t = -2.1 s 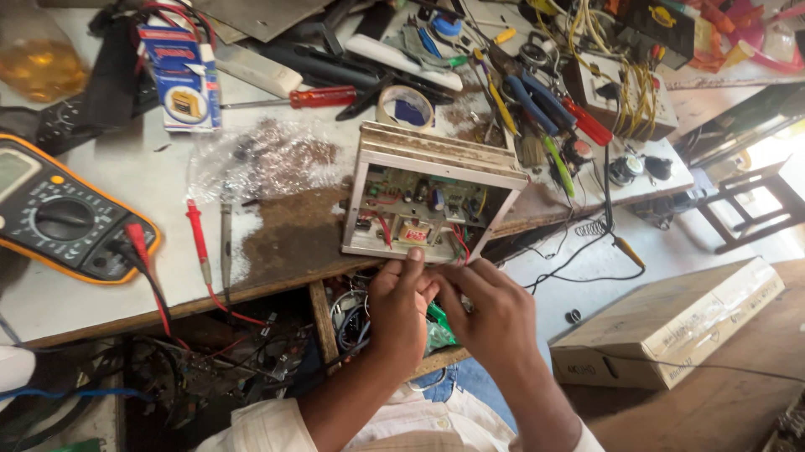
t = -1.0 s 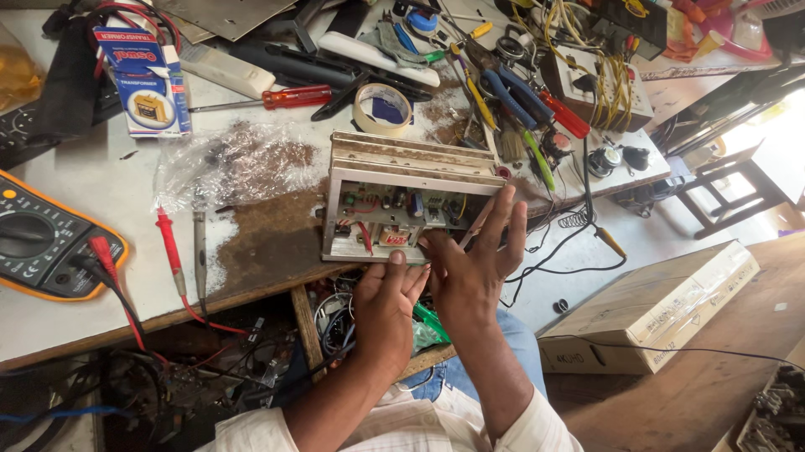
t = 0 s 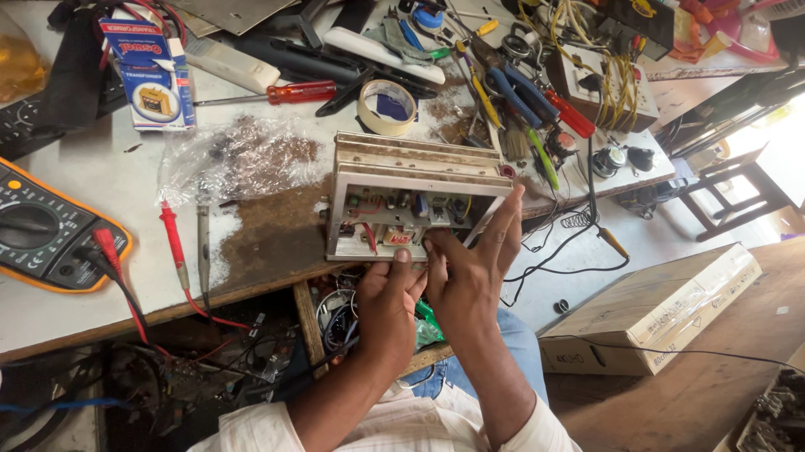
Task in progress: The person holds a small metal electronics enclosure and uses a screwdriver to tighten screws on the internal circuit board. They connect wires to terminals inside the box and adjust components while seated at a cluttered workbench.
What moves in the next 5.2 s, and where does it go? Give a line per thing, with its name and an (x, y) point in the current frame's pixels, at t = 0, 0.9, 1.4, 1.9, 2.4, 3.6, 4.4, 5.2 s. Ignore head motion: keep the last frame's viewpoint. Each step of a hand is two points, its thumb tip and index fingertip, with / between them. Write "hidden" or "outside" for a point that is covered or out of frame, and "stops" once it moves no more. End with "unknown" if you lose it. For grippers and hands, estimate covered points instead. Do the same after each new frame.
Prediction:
open metal electronics enclosure: (419, 200) (419, 199) (419, 201) (415, 205) (409, 205) (394, 207) (400, 205) (393, 207)
right hand: (434, 247)/(431, 235) (436, 248)/(431, 231) (433, 245)/(433, 233) (440, 255)/(467, 201) (429, 247)/(436, 221) (422, 252)/(430, 220) stops

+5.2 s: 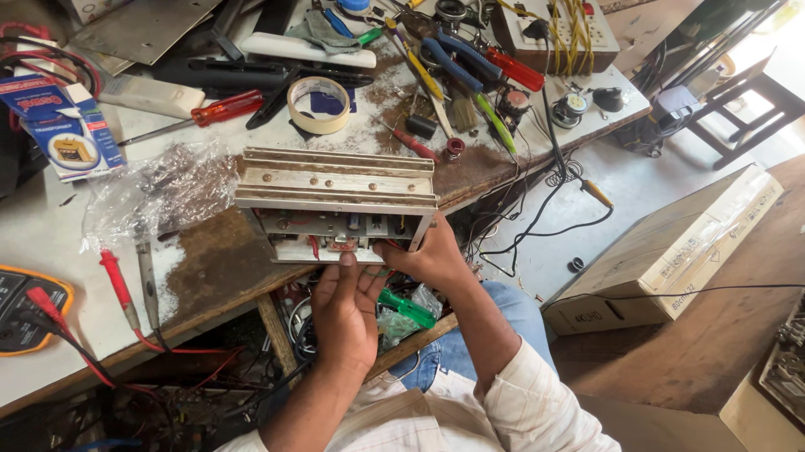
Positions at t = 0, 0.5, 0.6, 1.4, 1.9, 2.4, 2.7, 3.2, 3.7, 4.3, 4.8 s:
open metal electronics enclosure: (337, 206) (338, 205) (338, 205) (338, 205) (338, 205) (341, 203) (348, 201) (338, 190) (313, 183) (297, 180) (267, 209)
left hand: (344, 259)/(360, 246) (345, 259)/(361, 247) (345, 258)/(360, 245) (345, 258)/(360, 245) (345, 258)/(360, 247) (346, 258)/(360, 244) (348, 257)/(365, 244) (379, 330)/(390, 305) (314, 286)/(283, 264) (284, 296)/(276, 253) (268, 321)/(252, 278)
right hand: (377, 251)/(378, 216) (377, 251)/(379, 215) (378, 250)/(380, 214) (378, 251)/(382, 211) (379, 250)/(382, 211) (379, 250)/(383, 214) (381, 248)/(384, 217) (373, 214)/(359, 168) (387, 194)/(392, 162) (370, 272)/(354, 252) (357, 288)/(354, 255)

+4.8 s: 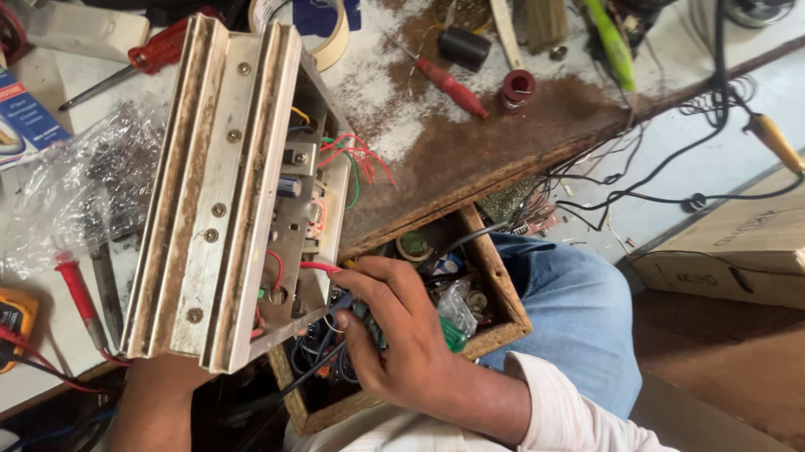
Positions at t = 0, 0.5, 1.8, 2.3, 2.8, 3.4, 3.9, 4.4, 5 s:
open metal electronics enclosure: (234, 198) (249, 203) (253, 196) (248, 202) stops
left hand: (266, 321)/(245, 268) (258, 322)/(237, 267) (255, 323)/(243, 257) (167, 369)/(217, 249) (213, 415)/(214, 375) (384, 401)/(387, 387) (392, 405)/(391, 391) (391, 403)/(390, 386) (395, 410)/(395, 390)
right hand: (348, 317)/(339, 280) (358, 308)/(328, 270) (434, 300)/(438, 278) (567, 60)/(574, 28) (454, 357)/(426, 344) (428, 416)/(425, 427) (421, 432)/(416, 443) (419, 437)/(410, 444) (416, 428)/(417, 424)

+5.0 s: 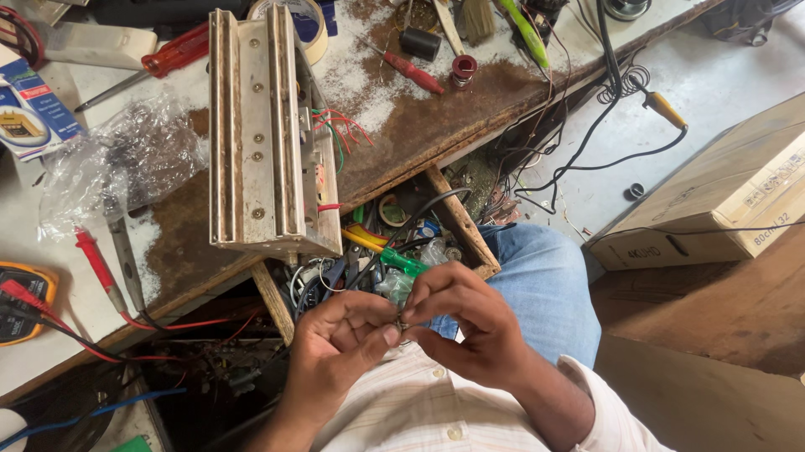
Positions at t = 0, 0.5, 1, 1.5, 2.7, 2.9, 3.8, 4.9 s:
small metal screw with nut: (401, 325) (401, 318) (391, 328) hidden (386, 310) (388, 314) hidden hidden
left hand: (392, 334)/(390, 319) (390, 326)/(390, 317) (378, 312)/(384, 322) (383, 306)/(384, 334) (377, 322)/(377, 312) (380, 324)/(382, 315) (365, 297)/(383, 316) (354, 305)/(358, 319)
right hand: (412, 335)/(412, 321) (410, 327)/(418, 330) (403, 340)/(411, 348) (410, 367)/(393, 368) (398, 315)/(397, 305) (401, 318)/(401, 311) (387, 352)/(381, 342) (410, 325)/(407, 320)

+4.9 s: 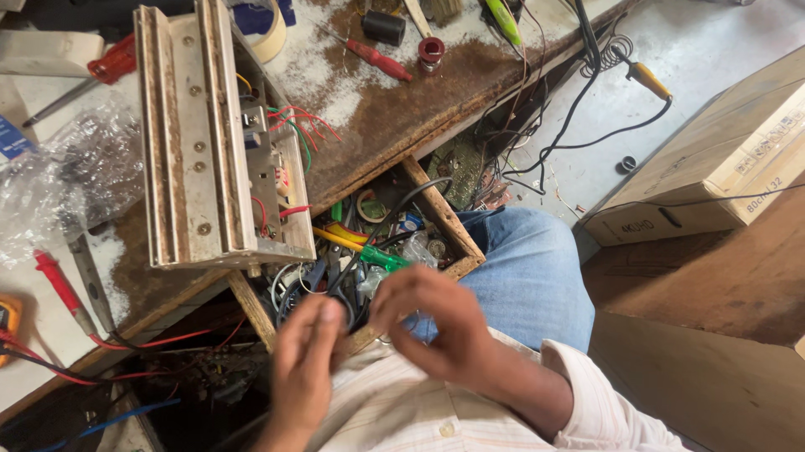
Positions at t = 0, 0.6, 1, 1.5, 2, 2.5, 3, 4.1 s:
open metal electronics enclosure: (219, 141) (218, 141) (222, 182) (232, 197) (227, 197) (237, 197) (232, 195) (212, 191)
left hand: (335, 308)/(342, 322) (300, 267)/(223, 236) (283, 294)/(223, 269) (281, 317)/(216, 274) (284, 318)/(222, 284) (300, 324)/(252, 270) (280, 342)/(253, 264) (236, 315)/(215, 269)
right hand: (390, 328)/(385, 324) (338, 244)/(324, 231) (300, 264)/(290, 255) (301, 266)/(291, 253) (303, 263)/(301, 236) (306, 265)/(302, 239) (308, 268)/(309, 238) (318, 252)/(299, 239)

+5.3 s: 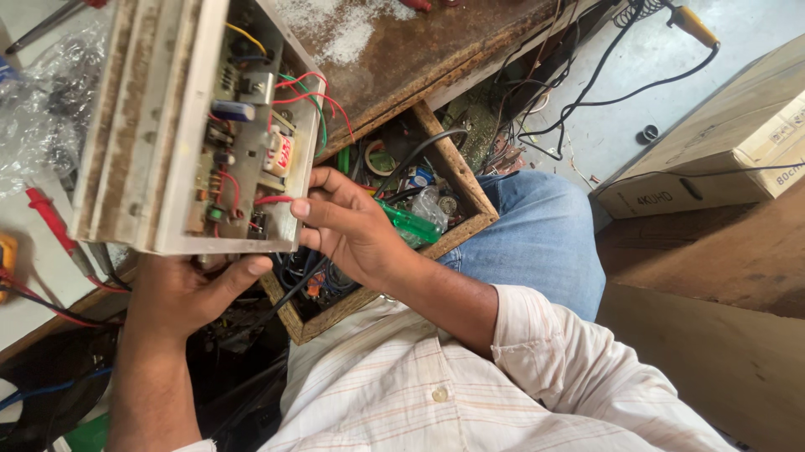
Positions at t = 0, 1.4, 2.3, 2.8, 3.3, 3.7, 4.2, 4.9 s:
open metal electronics enclosure: (195, 122) (222, 112) (243, 106) (219, 111) (217, 102) (214, 105) (224, 102) (228, 91)
left hand: (267, 258)/(240, 216) (197, 154)/(193, 121) (228, 179)/(228, 156) (178, 153)/(193, 138) (189, 149)/(194, 130) (190, 147)/(193, 126) (191, 177)/(197, 160) (227, 177)/(199, 134)
right hand: (304, 201)/(294, 183) (318, 205)/(306, 170) (331, 203)/(319, 173) (322, 206)/(312, 175) stops

